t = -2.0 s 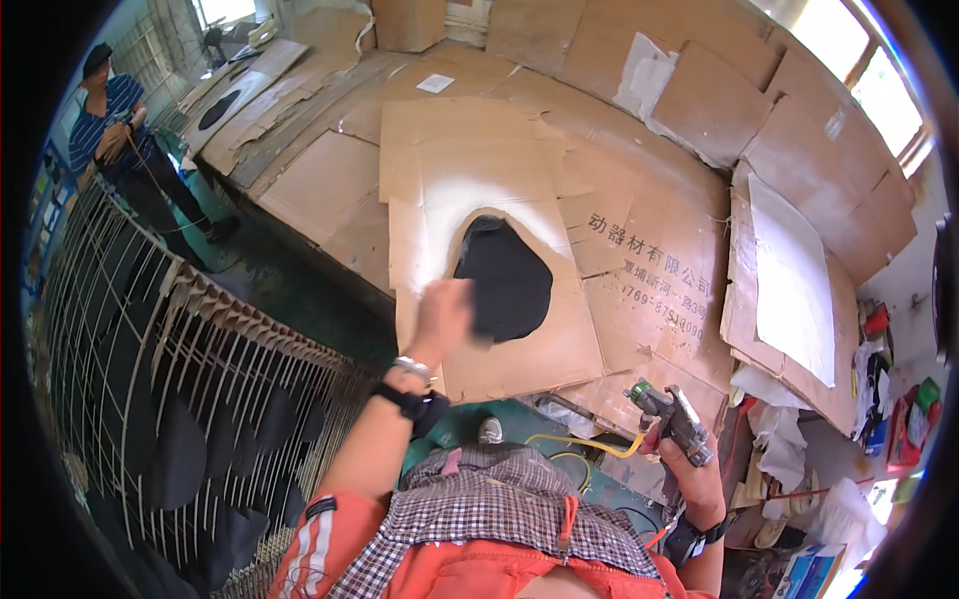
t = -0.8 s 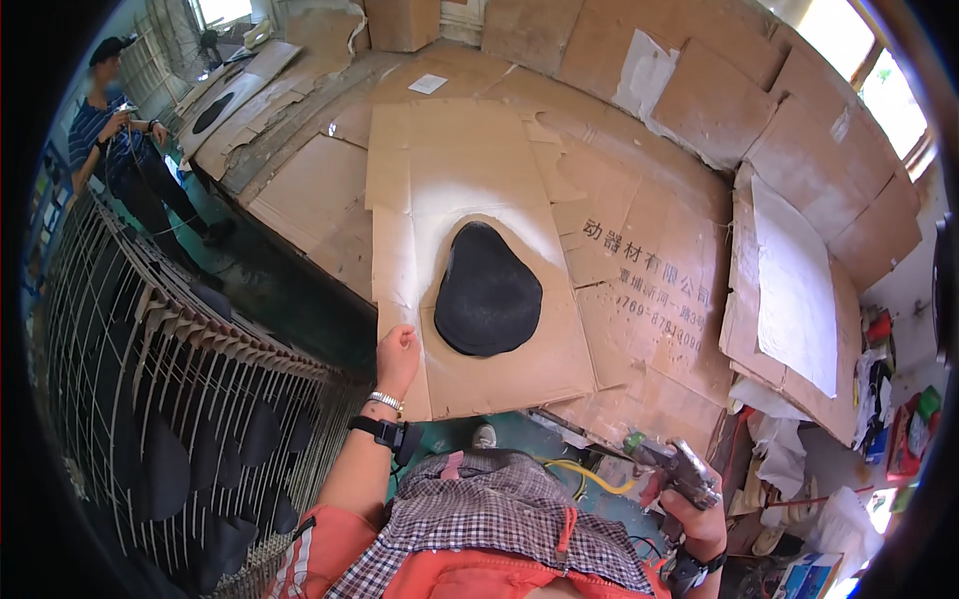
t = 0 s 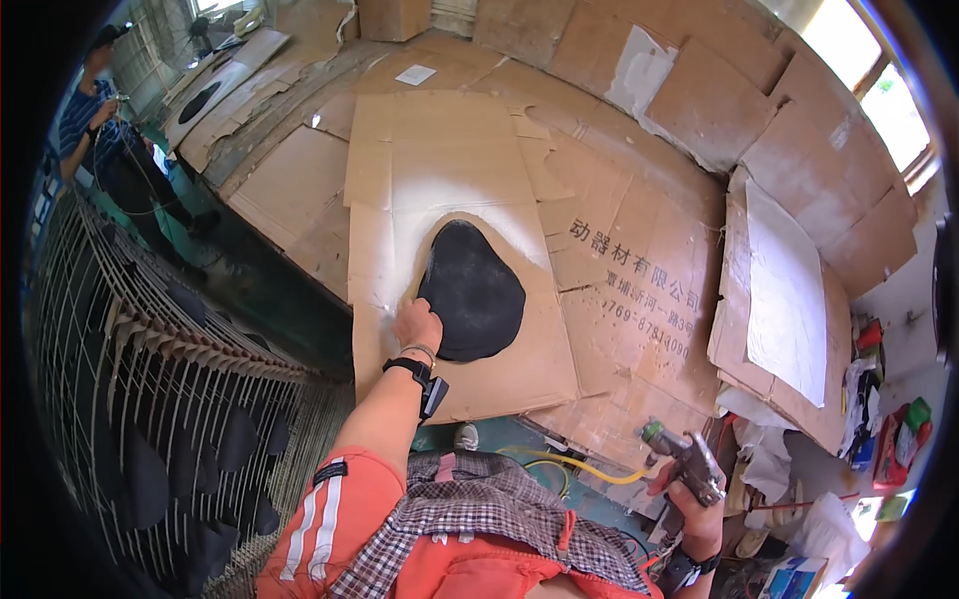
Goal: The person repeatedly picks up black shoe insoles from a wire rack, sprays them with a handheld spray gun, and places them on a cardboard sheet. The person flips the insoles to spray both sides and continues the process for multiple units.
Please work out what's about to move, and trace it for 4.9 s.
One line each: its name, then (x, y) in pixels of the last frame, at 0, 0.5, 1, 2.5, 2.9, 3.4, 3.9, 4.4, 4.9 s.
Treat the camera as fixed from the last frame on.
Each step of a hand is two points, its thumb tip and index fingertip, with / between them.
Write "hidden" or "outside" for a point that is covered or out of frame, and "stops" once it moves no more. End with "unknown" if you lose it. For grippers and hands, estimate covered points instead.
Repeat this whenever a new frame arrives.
spray gun with yellow hose: (689, 460) (698, 455) (649, 426) (665, 457) (655, 479) (687, 476) (676, 476) (691, 451) (647, 423)
black pear-shaped insole: (472, 294) (471, 292) (507, 185) (75, 439) stops
black pear-shaped insole: hidden hidden (469, 299) (469, 299) (469, 299) (469, 299) (469, 295) (472, 293) (428, 207)
left hand: (428, 312)/(426, 309) (436, 307)/(423, 300) (483, 164)/(481, 146) (301, 319)/(296, 300) (354, 328)/(352, 316) (391, 331)/(390, 325) (421, 323)/(415, 314) (431, 312)/(428, 303) (426, 205)/(423, 177)
right hand: (671, 486)/(677, 445) (680, 479)/(685, 442) (636, 452)/(637, 424) (648, 478)/(653, 438) (643, 501)/(650, 453) (669, 496)/(678, 455) (661, 499)/(660, 460) (671, 480)/(674, 438) (643, 447)/(635, 422)

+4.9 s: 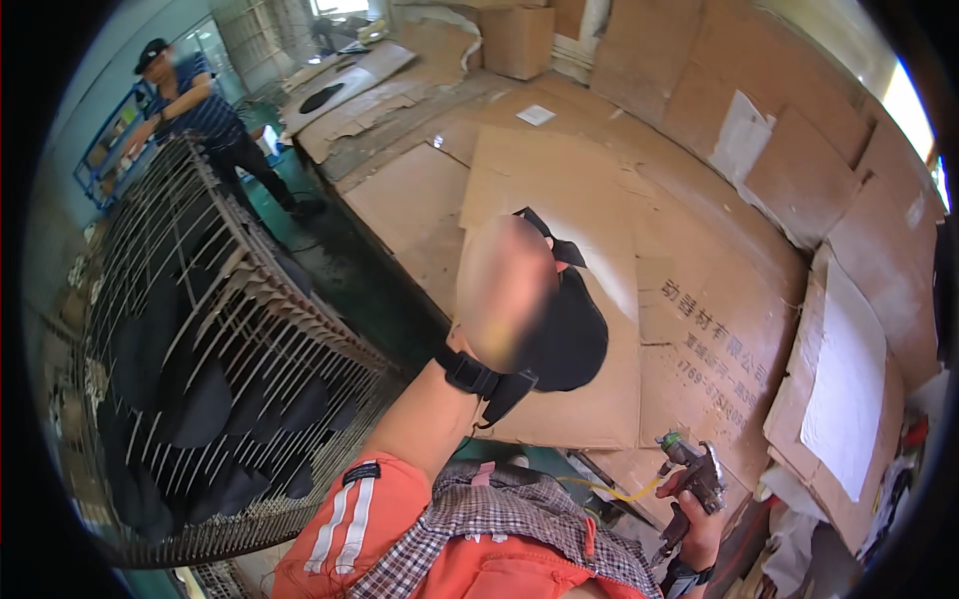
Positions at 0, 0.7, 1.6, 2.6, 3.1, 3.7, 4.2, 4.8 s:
spray gun with yellow hose: (694, 469) (645, 394) hidden (673, 426) (692, 511) (667, 538) (698, 518) (695, 554)
black pear-shaped insole: (551, 243) (360, 296) (170, 237) stops
left hand: (545, 241)/(545, 216) (328, 287)/(342, 206) (195, 220)/(204, 219) (476, 381)/(478, 374) (466, 356)/(465, 346) (470, 356)/(470, 345) (471, 367)/(473, 358) (495, 359)/(499, 355)
right hand: (685, 493)/(683, 471) (571, 356)/(558, 334) (618, 375)/(606, 355) (659, 445)/(673, 424) (664, 531)/(686, 493) (641, 562)/(661, 519) (664, 541)/(682, 509) (660, 572)/(689, 532)

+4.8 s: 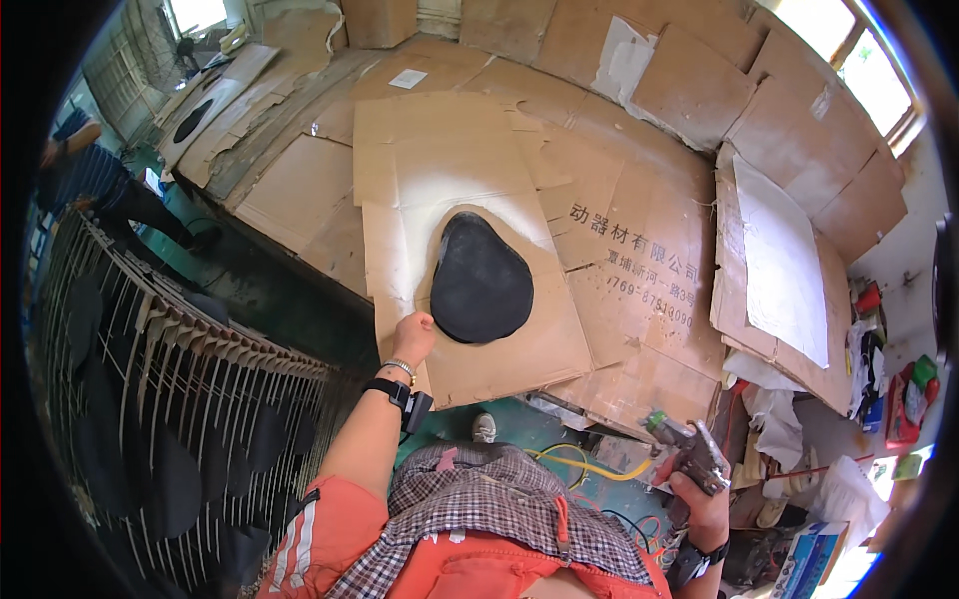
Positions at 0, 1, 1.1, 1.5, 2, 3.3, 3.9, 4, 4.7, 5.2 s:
spray gun with yellow hose: (694, 452) (648, 365) (622, 348) (519, 303) (473, 320) (635, 336) (635, 336) (635, 336) (635, 336) (646, 324)
black pear-shaped insole: (481, 282) (487, 265) (489, 266) (465, 217) hidden hidden hidden hidden hidden hidden
left hand: (426, 328)/(429, 322) (459, 250)/(456, 246) (457, 239)/(454, 232) (449, 192)/(445, 175) unknown
right hand: (670, 479)/(680, 434) (634, 387)/(631, 366) (609, 366)/(609, 341) (512, 319)/(505, 302) (476, 340)/(468, 331) (520, 363)/(506, 309) (433, 467)/(426, 467) (520, 401)/(515, 401) (588, 356)/(610, 332) (623, 346)/(653, 344)

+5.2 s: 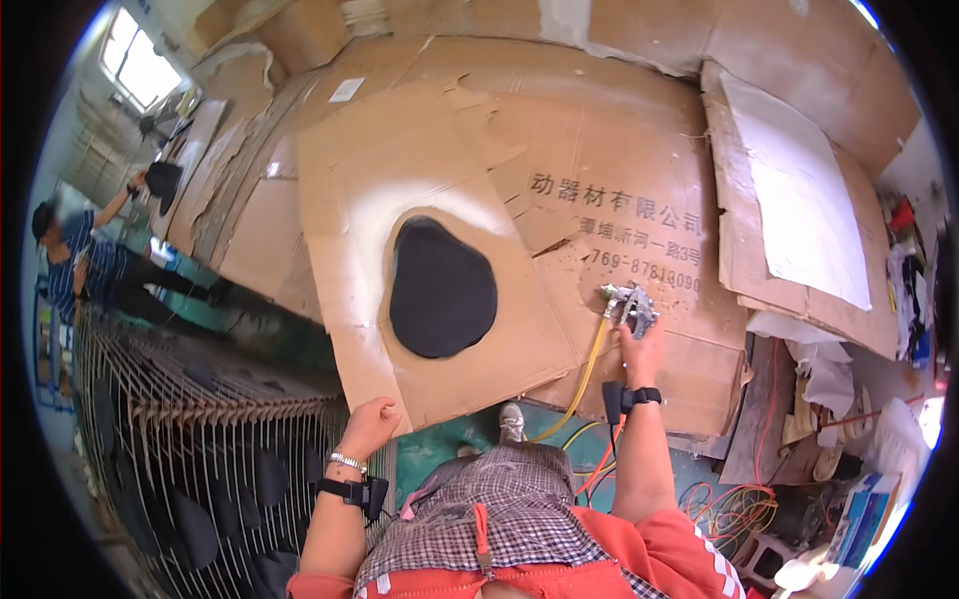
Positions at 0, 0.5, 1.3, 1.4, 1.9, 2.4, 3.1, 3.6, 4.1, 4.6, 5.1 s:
spray gun with yellow hose: (631, 307) (571, 310) (495, 540) (498, 538) (520, 563) (504, 550) (571, 482) (626, 455) (617, 385) (435, 409) (289, 428)
black pear-shaped insole: (442, 291) (442, 291) (442, 291) (442, 291) (442, 291) (442, 291) (440, 287) (443, 286) (441, 275) (156, 199) hidden
left hand: (398, 412)/(395, 400) (407, 429)/(402, 412) (418, 434)/(414, 425) (414, 436)/(409, 430) (414, 421)/(412, 413) (399, 365)/(396, 356) (406, 322)/(402, 318) (407, 318)/(403, 314) (417, 267)/(416, 254) (118, 208)/(115, 196) unknown
right hand: (622, 326)/(659, 317) (579, 321)/(583, 310) (612, 504)/(616, 445) (606, 500)/(621, 436) (612, 543)/(638, 468) (595, 535)/(625, 463) (628, 498)/(648, 431) (660, 479)/(672, 413) (656, 415)/(659, 361) (532, 373)/(520, 337) (399, 385)/(387, 353)

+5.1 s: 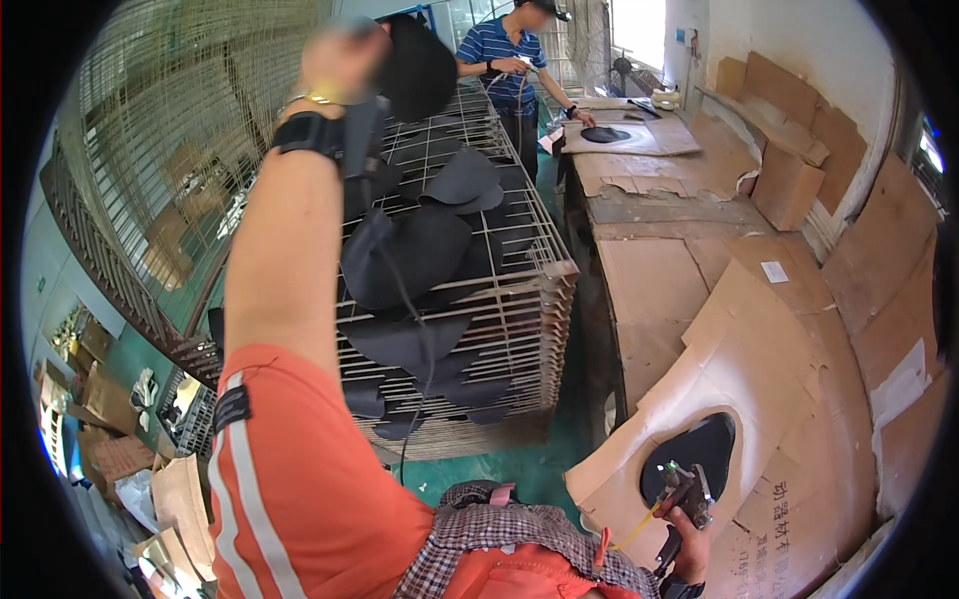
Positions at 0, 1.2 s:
spray gun with yellow hose: (685, 491) (692, 514)
left hand: (359, 32)/(368, 27) (248, 116)/(291, 61)

